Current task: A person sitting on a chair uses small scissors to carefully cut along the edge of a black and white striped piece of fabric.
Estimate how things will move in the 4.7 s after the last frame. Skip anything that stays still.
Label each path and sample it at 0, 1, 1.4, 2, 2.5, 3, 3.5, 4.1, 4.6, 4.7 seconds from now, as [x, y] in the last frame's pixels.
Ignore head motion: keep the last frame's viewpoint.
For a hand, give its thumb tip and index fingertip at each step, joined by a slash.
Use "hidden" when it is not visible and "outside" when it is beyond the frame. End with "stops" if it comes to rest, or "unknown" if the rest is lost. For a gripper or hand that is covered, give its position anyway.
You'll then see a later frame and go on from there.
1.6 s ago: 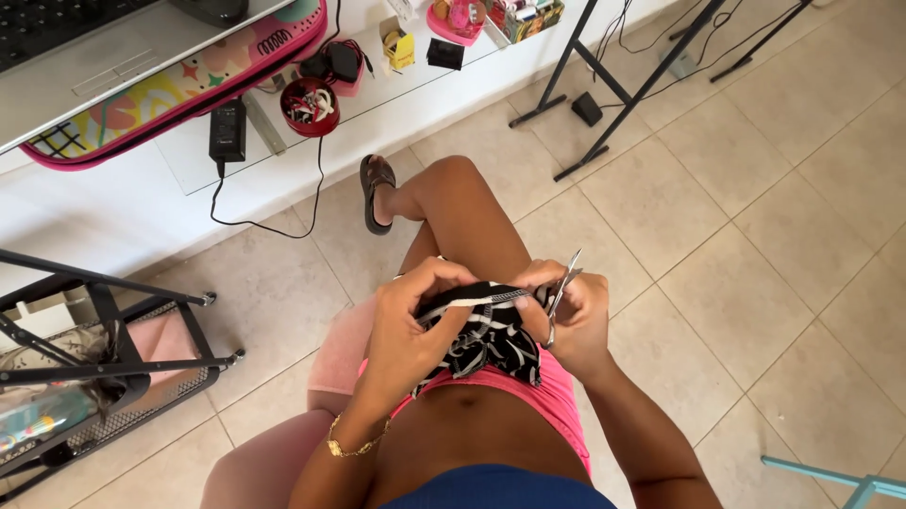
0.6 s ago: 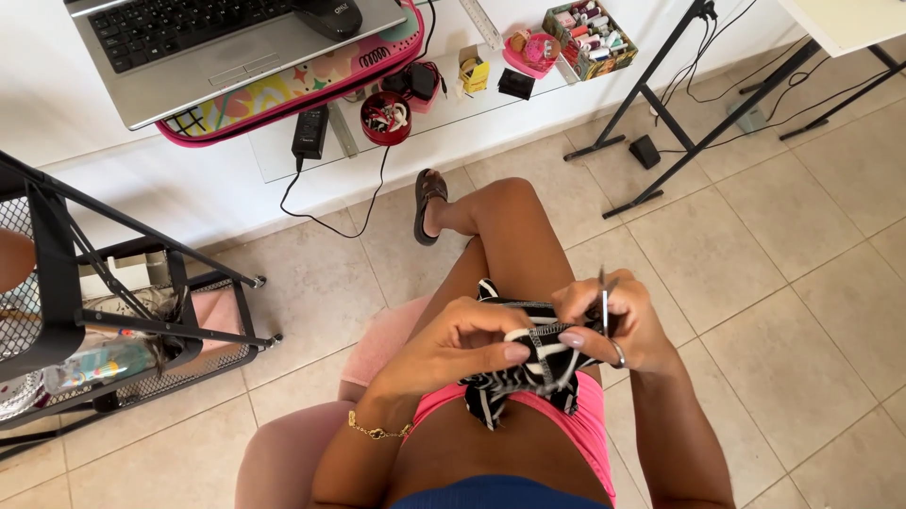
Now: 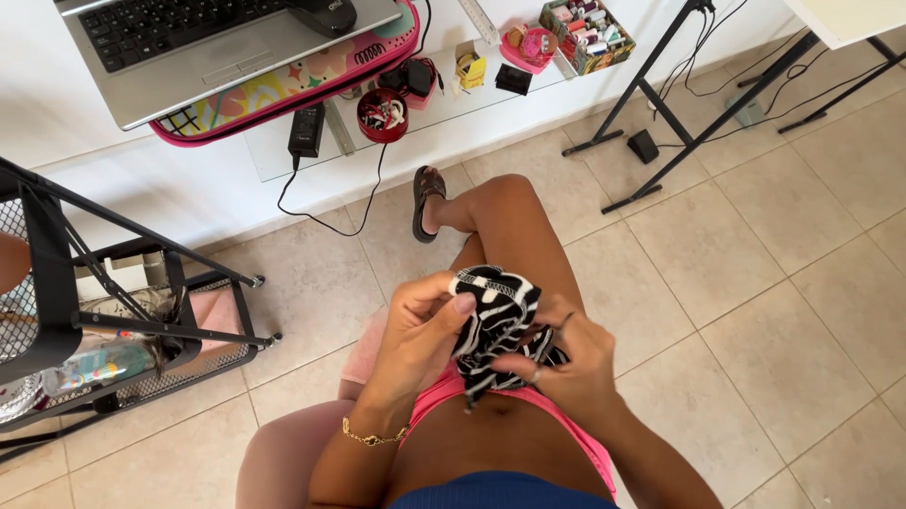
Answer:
black and white striped fabric: [498, 328] [454, 322] [490, 311] [506, 308] [515, 310] [542, 325] [541, 294] [572, 266] [566, 260] [568, 273]
small metal scissors: [549, 346] [539, 349] [638, 308] [650, 290] [659, 305] [641, 301] [607, 278] [664, 254] [642, 286] [634, 296]
left hand: [470, 299]/[487, 306] [401, 325]/[418, 324] [375, 258]/[396, 263] [391, 249]/[406, 253] [435, 238]/[403, 228] [511, 279]/[526, 303] [530, 250]/[535, 276] [580, 237]/[579, 249] [591, 200]/[598, 203] [592, 206]/[598, 203]
right hand: [492, 365]/[523, 318] [497, 341]/[501, 331] [588, 296]/[598, 287] [591, 288]/[605, 277] [601, 304]/[599, 264] [582, 312]/[585, 286] [554, 263]/[574, 252] [635, 241]/[644, 244] [598, 288]/[607, 278] [597, 286]/[613, 281]

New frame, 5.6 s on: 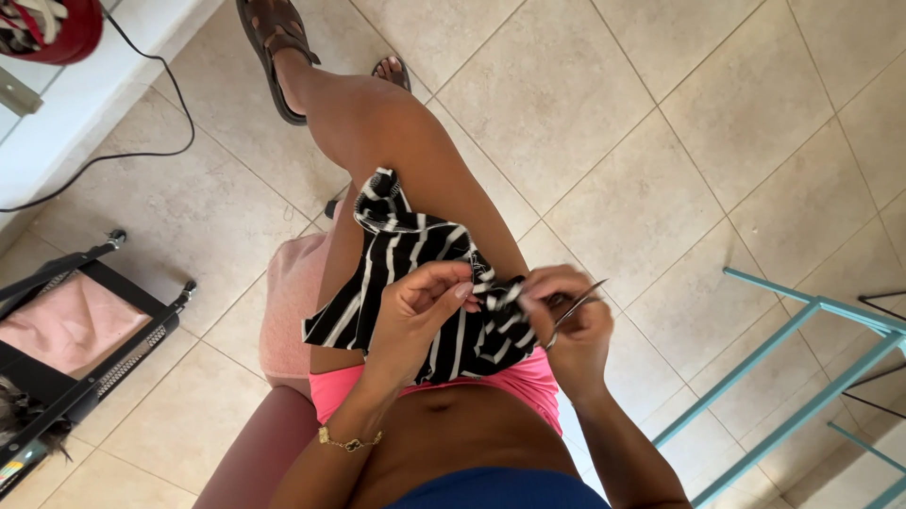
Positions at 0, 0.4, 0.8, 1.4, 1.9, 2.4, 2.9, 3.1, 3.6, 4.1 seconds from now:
black and white striped fabric: [418, 290] [416, 288] [412, 281] [427, 283] [432, 295] [443, 286] stops
small metal scissors: [572, 307] [575, 310] [551, 325] [562, 303] [585, 288] [522, 390] [516, 381] [516, 380] [518, 379] [525, 385]
left hand: [466, 289]/[472, 272] [465, 298]/[481, 270] [467, 311]/[485, 296] [479, 335]/[487, 333] [471, 335]/[475, 340] [468, 339]/[479, 342] [470, 338]/[481, 342] [472, 337]/[483, 341] [470, 339]/[484, 345] [481, 351]/[492, 361]
right hand: [519, 300]/[531, 294] [536, 300]/[544, 280] [515, 302]/[510, 286] [511, 300]/[519, 293] [526, 312]/[558, 221] [487, 418]/[502, 360] [489, 424]/[498, 357] [491, 427]/[501, 359] [490, 428]/[497, 365] [496, 421]/[510, 385]

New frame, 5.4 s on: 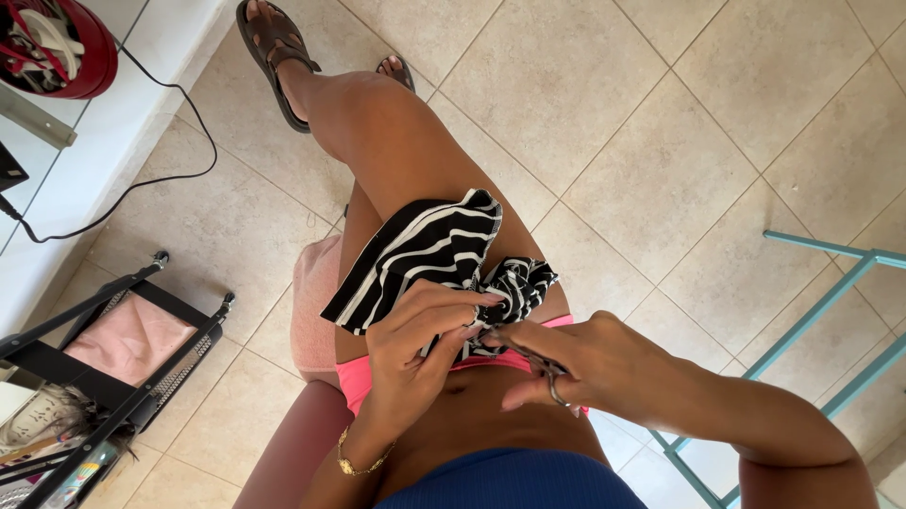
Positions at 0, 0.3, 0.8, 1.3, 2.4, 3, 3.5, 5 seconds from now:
small metal scissors: [535, 359] [533, 359] [532, 353] [536, 355] [533, 348] [535, 353] [538, 353] [554, 304]
left hand: [474, 316]/[481, 322] [478, 317]/[485, 321] [480, 319]/[486, 324] [481, 319]/[492, 330] [484, 322]/[502, 335] [476, 318]/[499, 327] [481, 323]/[502, 334] [493, 321]/[494, 323]
right hand: [508, 406]/[492, 342] [503, 401]/[497, 342] [510, 385]/[496, 330] [517, 376]/[510, 343] [515, 360]/[561, 356] [517, 388]/[558, 359] [515, 385]/[561, 360] [514, 308]/[526, 293]

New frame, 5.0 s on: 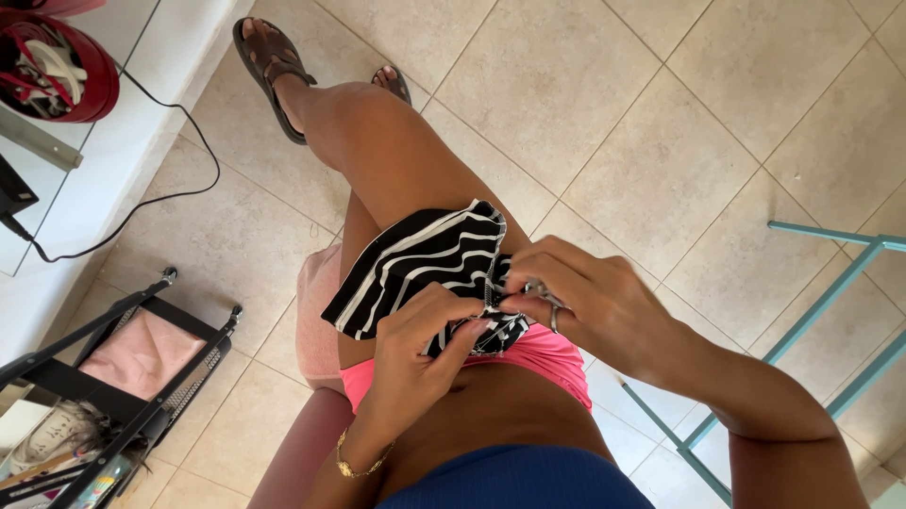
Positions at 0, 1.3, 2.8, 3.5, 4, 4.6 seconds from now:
small metal scissors: [542, 298] [536, 272] [526, 343] [533, 345] stops
right hand: [504, 304]/[514, 289] [502, 281]/[498, 268] [511, 386]/[542, 352] [515, 397]/[543, 365] [524, 380]/[540, 373] [510, 404]/[534, 377]

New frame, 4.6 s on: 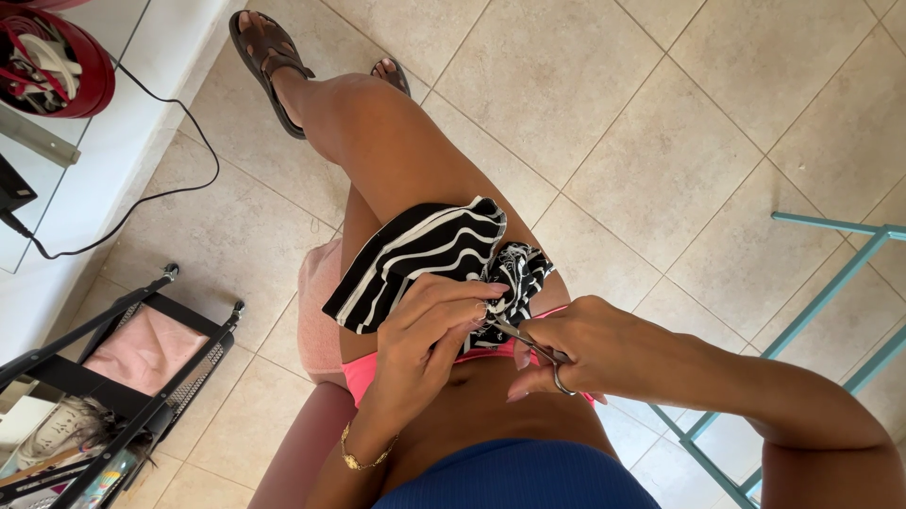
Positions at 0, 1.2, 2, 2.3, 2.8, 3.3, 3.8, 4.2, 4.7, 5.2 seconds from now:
small metal scissors: [535, 346] [535, 341] [538, 345] [538, 345] [539, 347] [544, 355] [541, 350] [542, 351] [540, 346] [548, 364]
left hand: [472, 308]/[488, 313] [474, 316]/[494, 324] [480, 322]/[499, 326] [473, 318]/[495, 322] [477, 321]/[499, 328] stops
right hand: [511, 399]/[536, 373] [531, 377]/[541, 364] [527, 384]/[547, 366] [540, 368]/[547, 371] [520, 396]/[545, 369] [523, 404]/[546, 379] [520, 402]/[545, 379] [521, 406]/[539, 389] [524, 386]/[539, 379] [521, 415]/[553, 392]

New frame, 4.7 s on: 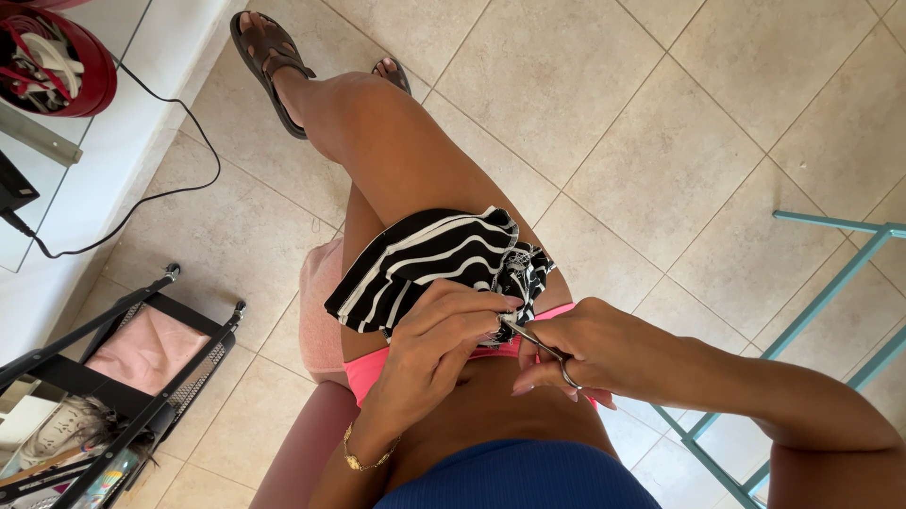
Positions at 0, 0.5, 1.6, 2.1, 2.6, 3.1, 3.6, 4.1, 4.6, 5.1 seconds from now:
black and white striped fabric: [442, 267] [442, 268] [446, 268] [447, 270] [449, 270] [428, 273] [445, 260] [495, 262] [516, 267] [514, 269]
small metal scissors: [541, 345] [548, 362] [547, 350] [548, 350] [570, 366] [551, 304] [581, 285] [597, 350] [578, 365] [574, 359]
left hand: [477, 322]/[501, 328] [474, 318]/[495, 329] [477, 321]/[501, 327] [477, 323]/[502, 329] [478, 321]/[502, 333] [471, 316]/[487, 319] [511, 304]/[514, 298] [525, 304]/[527, 305] [539, 310]/[550, 306] [538, 311]/[551, 310]
right hand: [525, 384]/[540, 377] [521, 413]/[554, 391] [526, 401]/[554, 382] [528, 404]/[554, 384] [546, 411]/[559, 383] [503, 324]/[514, 310] [525, 291]/[525, 285] [543, 402]/[560, 340] [541, 394]/[585, 357] [542, 387]/[582, 352]

